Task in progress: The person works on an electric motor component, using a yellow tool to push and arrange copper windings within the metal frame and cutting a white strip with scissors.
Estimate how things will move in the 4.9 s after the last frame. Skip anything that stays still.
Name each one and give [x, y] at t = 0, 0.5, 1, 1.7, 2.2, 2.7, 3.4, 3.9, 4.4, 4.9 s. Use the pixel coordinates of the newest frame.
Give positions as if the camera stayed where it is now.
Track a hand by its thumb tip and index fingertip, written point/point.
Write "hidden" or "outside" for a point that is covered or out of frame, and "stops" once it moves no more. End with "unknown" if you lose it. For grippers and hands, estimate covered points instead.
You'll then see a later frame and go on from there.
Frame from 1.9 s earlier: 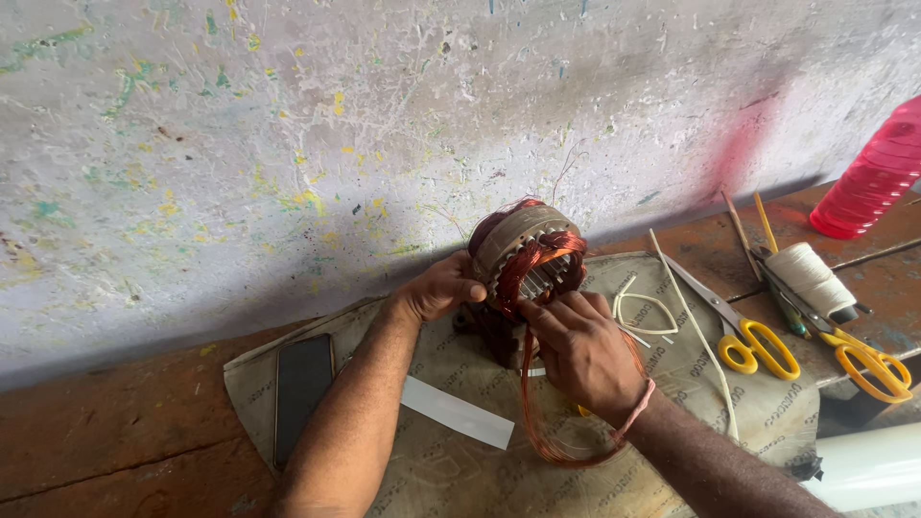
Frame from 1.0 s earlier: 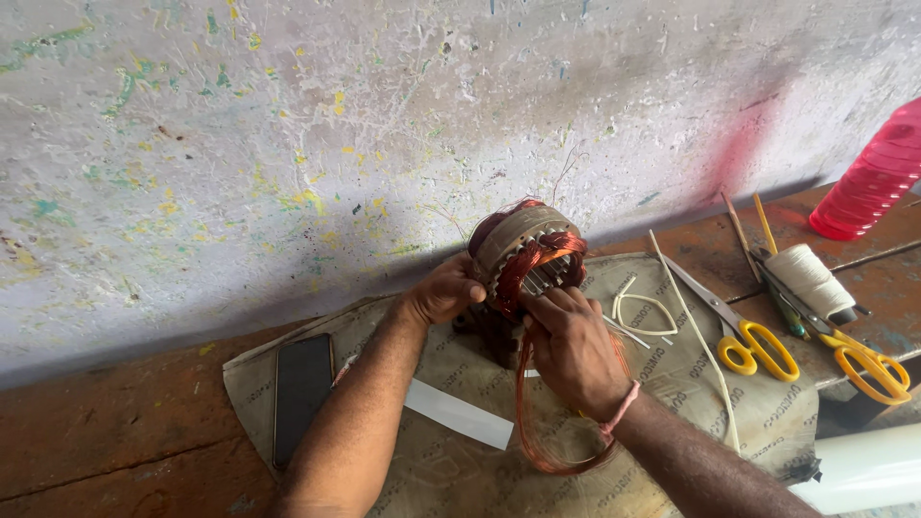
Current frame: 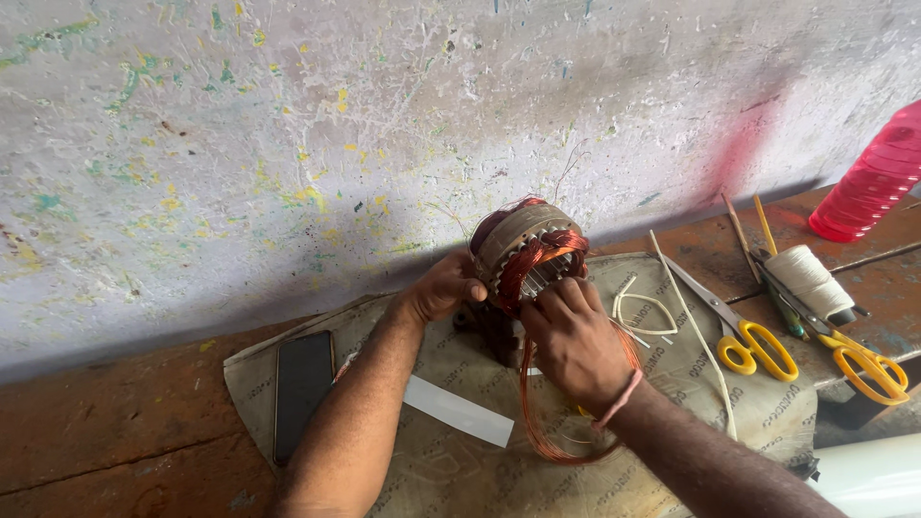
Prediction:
left hand: [484, 296]/[516, 272] [483, 298]/[513, 270] [481, 298]/[508, 276] [482, 295]/[504, 278] [484, 294]/[499, 271] [485, 295]/[500, 279] [511, 228]/[533, 223] [512, 277]/[539, 218] [516, 277]/[540, 225] [525, 280]/[537, 236]
right hand: [541, 331]/[527, 306] [569, 323]/[540, 296] [559, 326]/[540, 307] [562, 333]/[539, 296] [558, 338]/[535, 294] [554, 339]/[534, 295] [565, 349]/[572, 291] [568, 315]/[555, 275] [574, 309]/[543, 267] [628, 349]/[585, 302]

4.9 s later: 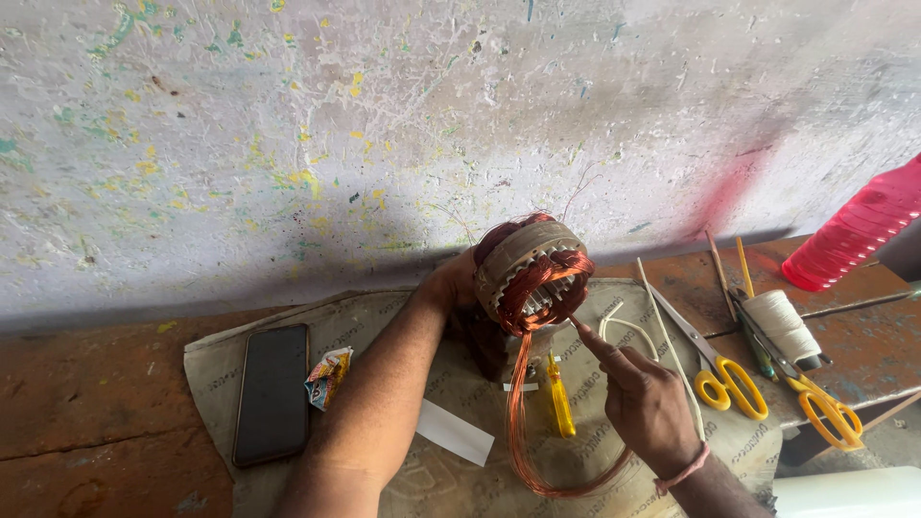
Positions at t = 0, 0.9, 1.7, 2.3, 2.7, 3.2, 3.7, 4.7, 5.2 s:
copper wire coil: [567, 420] [561, 428] [571, 431] [576, 454] [570, 450] [632, 403] [611, 349] [619, 358] [582, 363]
left hand: [516, 294]/[530, 251] [498, 272]/[514, 258] [459, 213]/[469, 207] [600, 382]/[629, 340] [596, 387]/[633, 352] [597, 371]/[594, 369] [579, 331]/[578, 362] [573, 325]/[570, 357] [540, 325]/[564, 328]
right hand: [619, 375]/[583, 325] [550, 343]/[529, 313] [564, 351]/[566, 329] [612, 401]/[649, 342] [610, 423]/[598, 396] [689, 423]/[671, 402] [647, 291]/[641, 277] [644, 312]/[613, 302] [594, 335]/[599, 322]

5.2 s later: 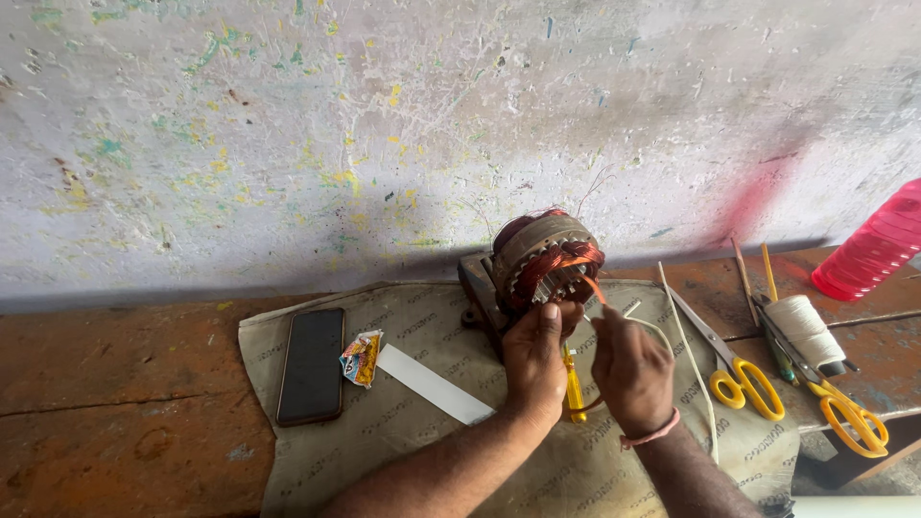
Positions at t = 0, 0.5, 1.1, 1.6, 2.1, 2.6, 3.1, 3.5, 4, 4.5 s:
copper wire coil: [590, 345] [571, 326] [565, 354] [561, 357] [562, 353] [549, 348] [552, 354] [560, 360] [555, 358] [557, 351]
left hand: [554, 310]/[577, 315] [551, 332]/[557, 308] [530, 239]/[553, 237] [546, 286]/[581, 252] [535, 281]/[567, 243] [528, 284]/[557, 234] [541, 276]/[559, 249] [516, 254]/[548, 237] [526, 275]/[542, 253] [507, 267]/[543, 221]
right hand: [604, 321]/[609, 309] [582, 328]/[579, 286] [589, 326]/[568, 284] [585, 320]/[564, 282] [582, 313]/[573, 291] [550, 309]/[555, 269] [548, 289]/[550, 284] [548, 296]/[553, 294] [553, 317]/[550, 293] [550, 318]/[538, 299]

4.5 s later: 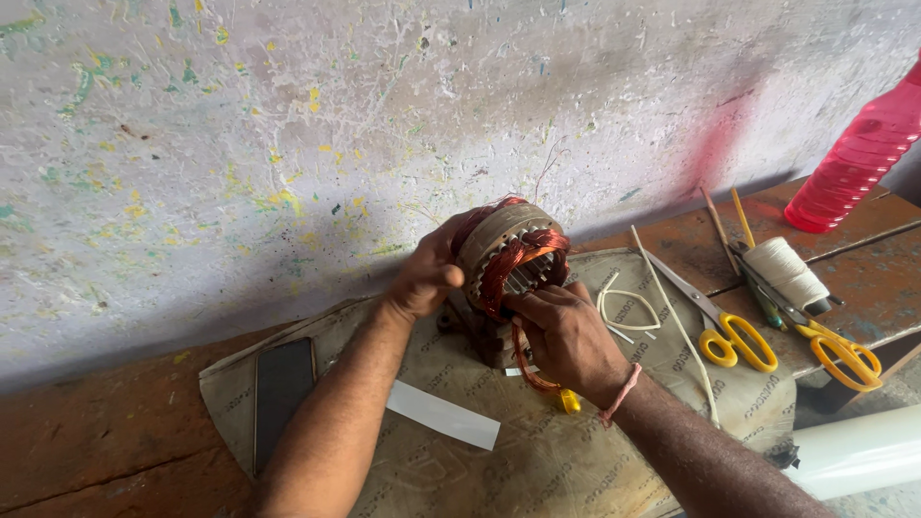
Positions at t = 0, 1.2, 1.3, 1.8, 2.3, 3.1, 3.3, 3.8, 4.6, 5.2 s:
copper wire coil: [530, 357] [530, 357] [528, 359] [533, 361] [523, 345] [519, 338] [518, 329] [522, 343] [531, 355] [534, 360]
left hand: [458, 277]/[494, 214] [470, 285]/[500, 248] [470, 287]/[499, 249] [470, 286]/[499, 243] [472, 292]/[494, 220] [466, 289]/[497, 232] [465, 286]/[499, 245] [465, 291]/[497, 230] [470, 287]/[500, 247] [471, 288]/[501, 241]
right hand: [518, 319]/[502, 301] [533, 332]/[508, 301] [534, 335]/[509, 308] [531, 315]/[512, 303] [519, 323]/[508, 312] [522, 319]/[501, 300] [520, 329]/[505, 299] [524, 321]/[502, 300] [524, 322]/[508, 305] [538, 306]/[516, 300]

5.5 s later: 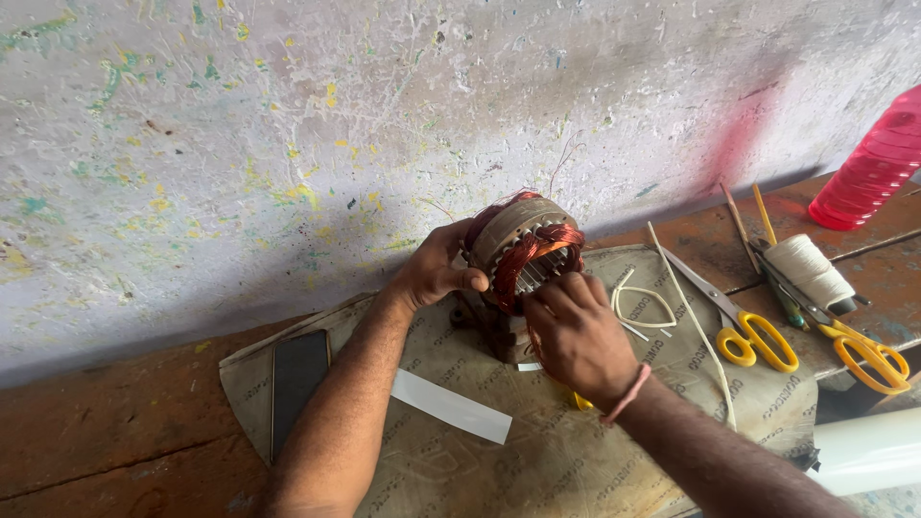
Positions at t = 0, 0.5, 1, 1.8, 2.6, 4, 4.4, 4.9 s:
copper wire coil: [535, 338] [553, 353] [555, 350] [547, 354] [551, 350] [576, 345] [570, 349] [569, 335]
left hand: [483, 287]/[506, 217] [482, 286]/[505, 214] [477, 285]/[507, 215] [481, 285]/[505, 217] [462, 271]/[492, 217] [518, 246]/[535, 241] [524, 250]/[534, 239] [402, 169]/[404, 168]
right hand: [540, 327]/[527, 301] [545, 318]/[528, 300] [560, 312]/[534, 289] [543, 314]/[523, 301] [571, 333]/[554, 288] [575, 400]/[584, 400] [532, 428]/[546, 373] [594, 386]/[605, 352]

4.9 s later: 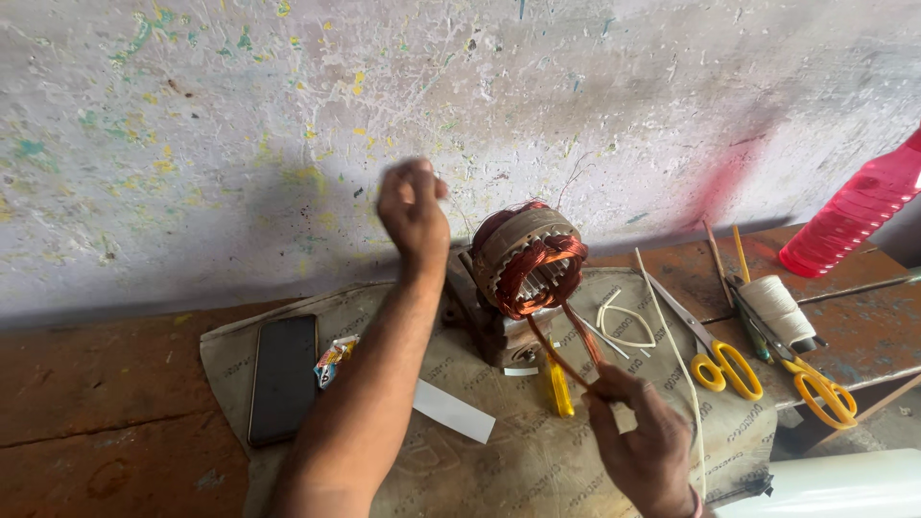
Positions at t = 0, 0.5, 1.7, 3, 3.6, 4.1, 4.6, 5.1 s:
copper wire coil: [571, 348] [577, 347] [566, 331] [544, 304] [534, 303] [536, 297] stops
left hand: [426, 167]/[428, 166] [559, 394]/[576, 359] [551, 352]/[552, 342] [475, 287]/[478, 273] [515, 246]/[541, 225] [516, 265]/[545, 230] [516, 285]/[544, 221] [537, 238]/[562, 220]
right hand: [589, 399]/[606, 368] [610, 382]/[623, 355] [561, 335]/[553, 325] [567, 299]/[572, 291] [558, 297]/[554, 281] [545, 292]/[551, 289] [556, 294]/[557, 287] [550, 327]/[547, 293]

